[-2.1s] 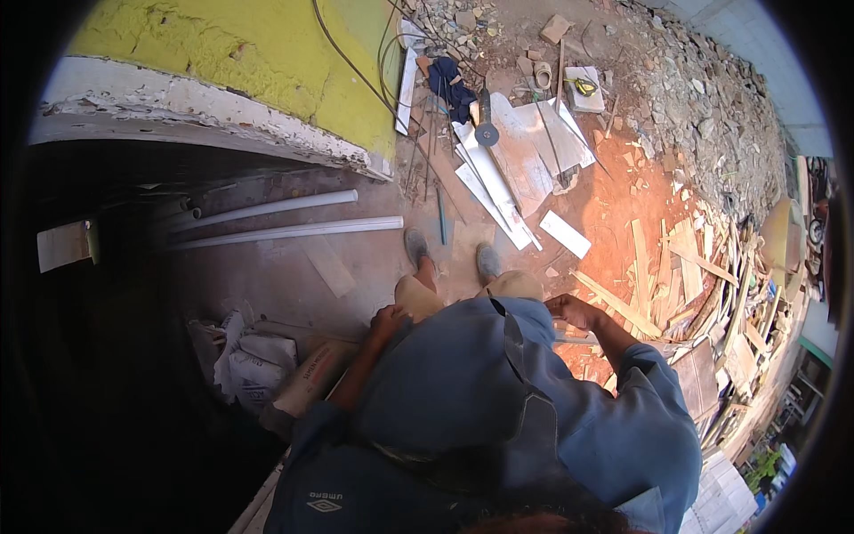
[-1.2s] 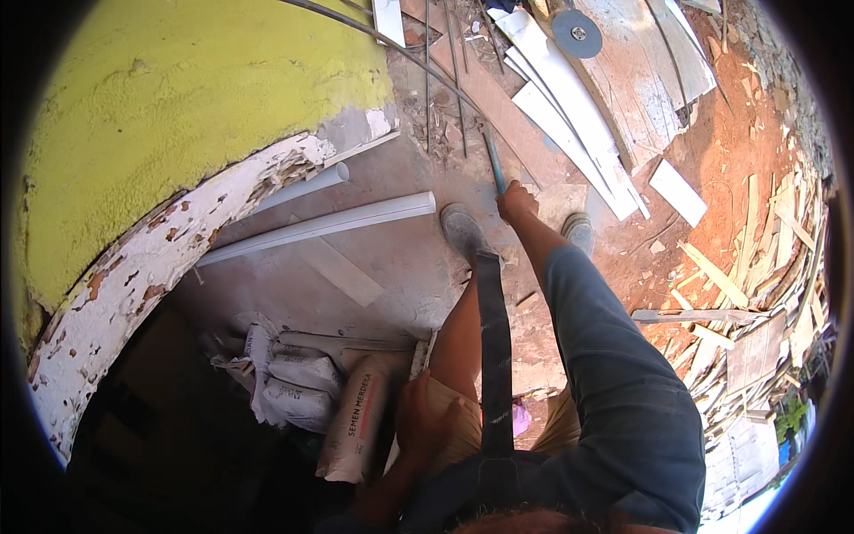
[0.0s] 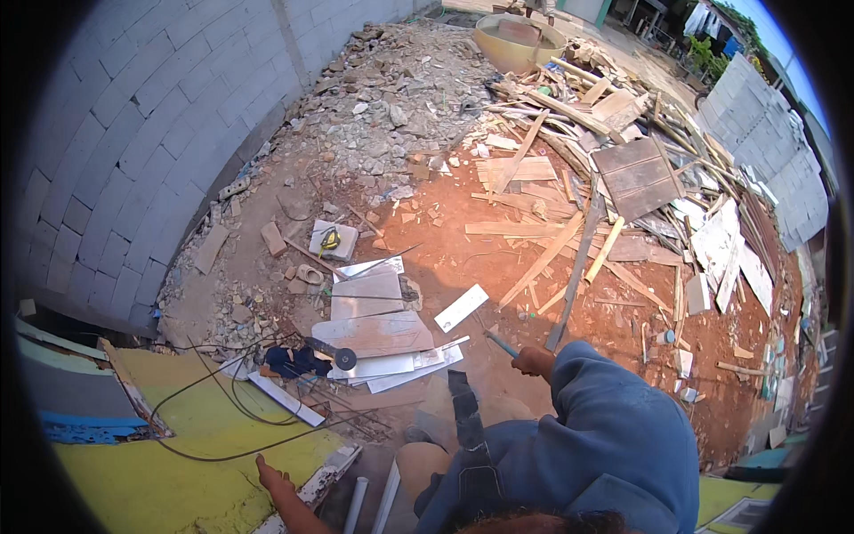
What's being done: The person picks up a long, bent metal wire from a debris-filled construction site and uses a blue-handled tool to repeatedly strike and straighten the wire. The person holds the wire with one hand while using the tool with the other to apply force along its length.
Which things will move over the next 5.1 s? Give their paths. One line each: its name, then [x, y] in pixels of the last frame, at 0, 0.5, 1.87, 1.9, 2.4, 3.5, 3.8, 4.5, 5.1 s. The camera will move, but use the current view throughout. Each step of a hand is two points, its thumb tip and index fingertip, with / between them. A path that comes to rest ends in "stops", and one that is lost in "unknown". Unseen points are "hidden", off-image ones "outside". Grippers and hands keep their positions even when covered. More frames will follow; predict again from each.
blue-handled metal tool: [502, 344] [545, 437] [536, 468] [537, 468] [548, 451] [631, 491] [649, 511] [667, 508] [699, 517]
long bent metal wire: [180, 453] hidden [386, 408] [390, 410] [404, 402] hidden hidden [781, 429] [775, 429]
left hand: [257, 456]/[266, 459] [264, 366]/[271, 370] [252, 371]/[266, 377] [246, 372]/[261, 378] [178, 456]/[203, 446] unknown
right hand: [514, 365]/[523, 370] [524, 449]/[523, 458] [511, 472]/[511, 477] [513, 471]/[513, 476] [516, 454]/[517, 456] [588, 485]/[580, 489] [605, 503]/[596, 509] [623, 503]/[621, 503] outside

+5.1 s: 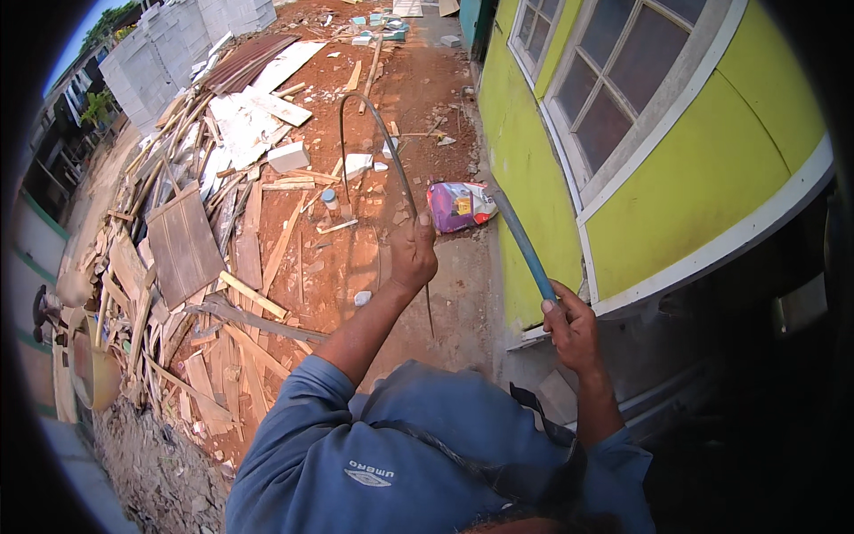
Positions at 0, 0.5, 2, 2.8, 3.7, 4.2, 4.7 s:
blue-handled metal tool: [524, 247] [554, 214] [524, 226] [517, 278] [522, 299] [498, 323] [478, 340]
long bent metal wire: [394, 151] [459, 234] [489, 278] [495, 279] [491, 284] [475, 283] [452, 286]
left hand: [422, 216]/[426, 242] [479, 284]/[474, 303] [491, 313]/[488, 322] [494, 323]/[491, 332] [487, 333]/[480, 345] [473, 307]/[477, 323] [437, 223]/[447, 235]
right hand: [547, 305]/[544, 286] [611, 249]/[612, 230] [565, 229]/[570, 225] [555, 285]/[549, 275] [544, 334]/[538, 339] [483, 350]/[482, 359] [465, 365]/[463, 370]

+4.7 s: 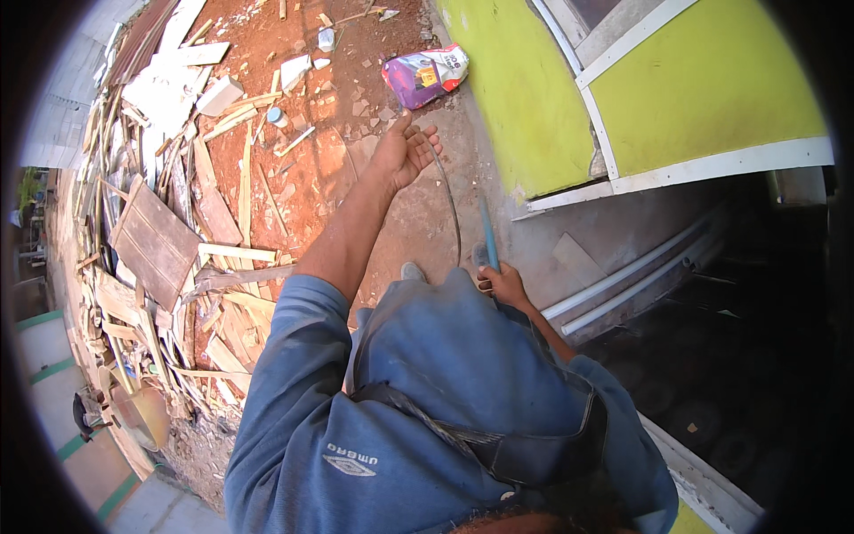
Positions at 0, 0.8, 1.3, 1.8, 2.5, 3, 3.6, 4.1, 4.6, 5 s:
blue-handled metal tool: [488, 236] [417, 69] outside [312, 95] [400, 114] [465, 87] [478, 101] [463, 94] [441, 97] [437, 92]
long bent metal wire: [447, 187] [343, 120] [337, 110] [284, 100] [341, 164] [402, 171] [391, 163] [379, 141] [373, 131] [363, 124]
left hand: [409, 116]/[426, 127] [355, 218]/[361, 184] [363, 227]/[361, 216] [291, 40]/[255, 45] [294, 60]/[309, 77] [327, 120]/[347, 137] [327, 177]/[350, 189] [357, 189]/[382, 202] [352, 174]/[373, 189] [334, 161]/[352, 173]
right hand: [482, 269]/[480, 272] [418, 102]/[408, 110] [327, 13]/[322, 18] [328, 143]/[326, 146] [415, 142]/[414, 147] [479, 115]/[478, 118] [489, 122]/[491, 126] [482, 116]/[483, 119] [465, 115]/[468, 117] [458, 110]/[461, 112]

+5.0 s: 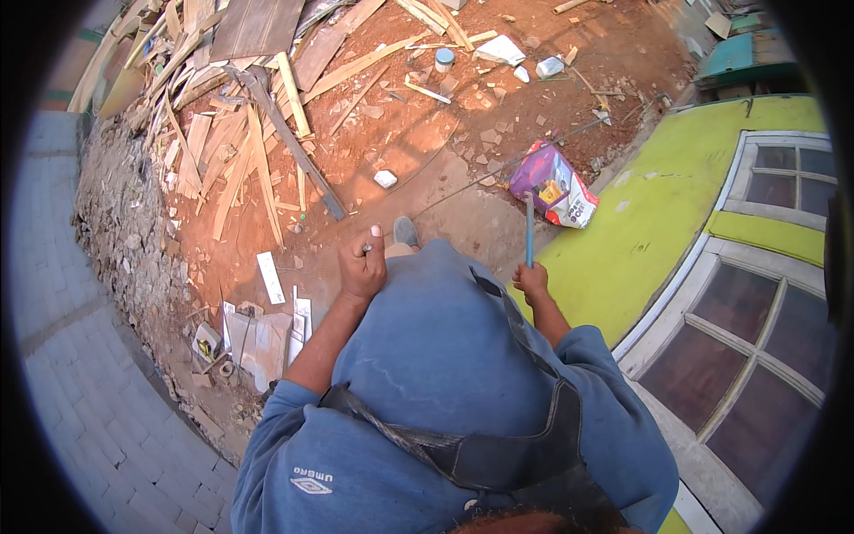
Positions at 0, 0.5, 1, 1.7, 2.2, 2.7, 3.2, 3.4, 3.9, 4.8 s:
blue-handled metal tool: [530, 234] [523, 259] [530, 210] [524, 155] [527, 97] [513, 127] [537, 99] [562, 94] [614, 166] [454, 91]
long bent metal wire: [454, 194] [468, 170] [451, 163] [422, 157] [422, 172] [370, 242] [408, 208] [413, 204] [403, 237] [403, 237]
left hand: [378, 229]/[377, 251] [378, 227]/[374, 251] [375, 223]/[370, 248] [296, 279]/[326, 294] [271, 351]/[297, 354] [272, 376]/[287, 371] [280, 391]/[288, 389] [267, 366]/[277, 368] [285, 268]/[284, 275] [391, 323]/[401, 326]
right hand: [519, 264]/[519, 267] [513, 288]/[518, 295] [525, 244]/[523, 247] [530, 186]/[529, 186] [534, 126]/[532, 127] [527, 155]/[526, 155] [546, 126]/[546, 128] [573, 124]/[572, 124] [609, 194]/[609, 195] [480, 114]/[479, 115]

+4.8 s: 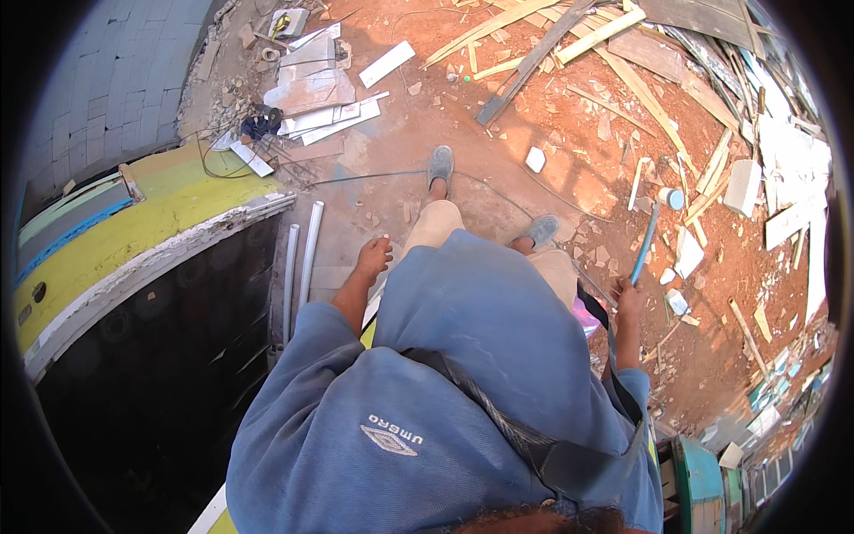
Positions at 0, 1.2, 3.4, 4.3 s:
blue-handled metal tool: [645, 246] [490, 147] [433, 178] [405, 182]
long bent metal wire: [474, 179] [474, 179] [474, 179] [526, 198]
left hand: [388, 236]/[389, 243] [388, 238]/[390, 241] [474, 269]/[462, 275] [503, 232]/[501, 226]
right hand: [623, 277]/[622, 275] [498, 186]/[509, 197] [448, 175]/[446, 170] [423, 191]/[425, 185]

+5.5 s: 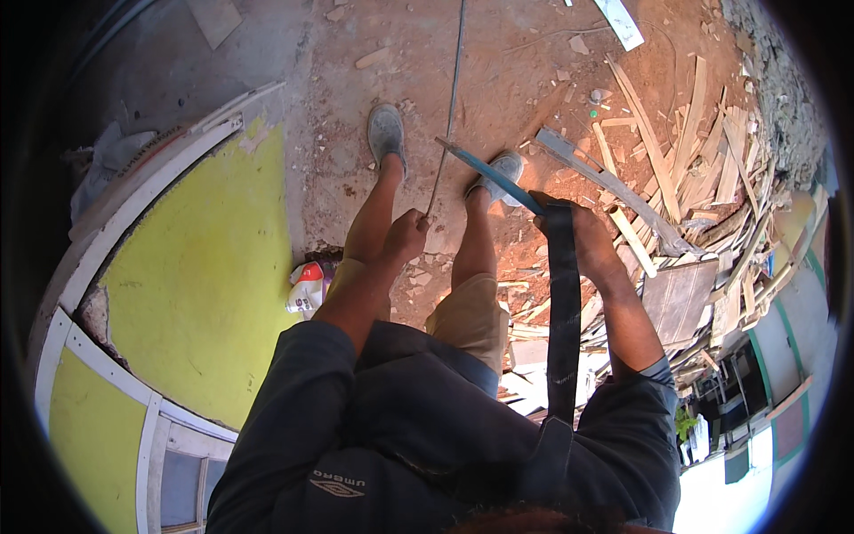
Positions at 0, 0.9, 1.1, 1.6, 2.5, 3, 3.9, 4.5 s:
blue-handled metal tool: [491, 175] [462, 188] [450, 179] [447, 156] [462, 139] [436, 166] [448, 90] [451, 112]
long bent metal wire: [435, 187] [432, 184] [423, 176] [428, 136] [459, 109] [447, 136] [445, 149] [445, 162]
left hand: [427, 220]/[422, 219] [424, 213]/[420, 214] [421, 213]/[414, 206] [362, 280]/[336, 253] [363, 264]/[338, 246] [372, 268]/[345, 245] [379, 283]/[355, 259] [382, 276]/[358, 255]
right hand: [545, 228]/[539, 197] [471, 236]/[480, 203] [459, 226]/[472, 198] [456, 197]/[468, 176] [465, 169]/[468, 164] [449, 192]/[450, 193] [451, 118]/[460, 117] [445, 153]/[452, 153]

